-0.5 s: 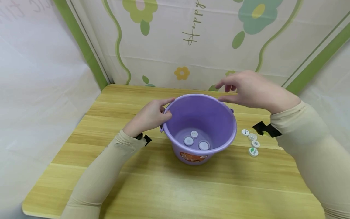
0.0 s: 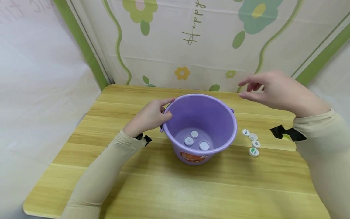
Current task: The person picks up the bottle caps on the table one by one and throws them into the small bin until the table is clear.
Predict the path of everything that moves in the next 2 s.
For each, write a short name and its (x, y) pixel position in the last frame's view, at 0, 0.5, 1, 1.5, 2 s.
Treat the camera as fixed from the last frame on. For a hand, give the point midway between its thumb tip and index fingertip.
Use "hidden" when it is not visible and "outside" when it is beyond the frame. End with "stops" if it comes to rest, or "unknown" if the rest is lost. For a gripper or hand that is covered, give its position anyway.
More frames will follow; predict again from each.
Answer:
right hand: (241, 92) (260, 100) (265, 107) (262, 114) (254, 125)

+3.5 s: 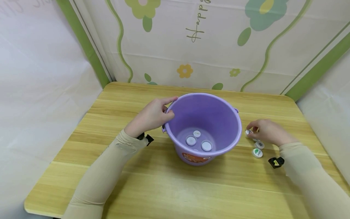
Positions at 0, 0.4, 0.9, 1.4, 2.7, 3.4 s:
white bottle cap with dark marks: (249, 132) (250, 132) (252, 132) (253, 129) (258, 101) (246, 97)
right hand: (248, 134) (249, 135) (251, 134) (253, 132) (257, 103) (245, 100)

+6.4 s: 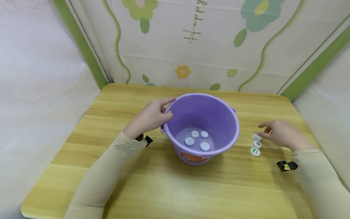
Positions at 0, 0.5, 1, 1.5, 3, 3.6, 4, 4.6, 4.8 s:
white bottle cap with gray print: (256, 137) (255, 137) (257, 136) (260, 125) (218, 112) (213, 116) (212, 116) (207, 143) (207, 143)
left hand: (174, 106) (173, 106) (173, 106) (175, 104) (172, 131) stops
right hand: (259, 132) (254, 136) (255, 138) (257, 124) (217, 114) (213, 119) (211, 120) (215, 118) (222, 112)

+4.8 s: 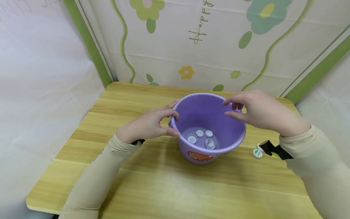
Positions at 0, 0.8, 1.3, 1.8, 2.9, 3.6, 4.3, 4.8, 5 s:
white bottle cap with green logo: (258, 153) (258, 153) (258, 153) (258, 152) (256, 153) (256, 153) (256, 152) (260, 127) (258, 113)
right hand: (227, 112) (257, 116) (259, 140) (259, 154) (254, 156) (255, 158) (254, 156) (259, 129) (259, 117)

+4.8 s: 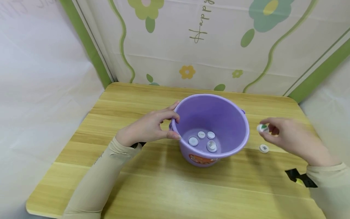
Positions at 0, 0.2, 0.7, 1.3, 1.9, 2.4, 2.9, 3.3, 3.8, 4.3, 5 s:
white bottle cap with green logo: (263, 128) (262, 115) (239, 106) (214, 103) (196, 129) stops
right hand: (263, 131) (263, 118) (238, 108) (212, 104) (203, 101) (210, 97) (229, 88) (254, 96) (269, 116) (272, 136) (266, 148)

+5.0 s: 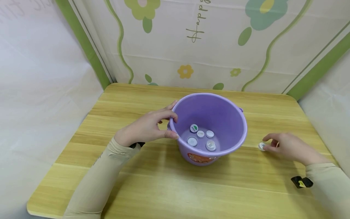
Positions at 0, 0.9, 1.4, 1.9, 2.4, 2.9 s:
white bottle cap with gray square: (263, 146) (262, 146) (262, 146) (262, 145) (261, 124) (258, 103)
right hand: (265, 147) (262, 150) (263, 151) (263, 150) (263, 128) (261, 107)

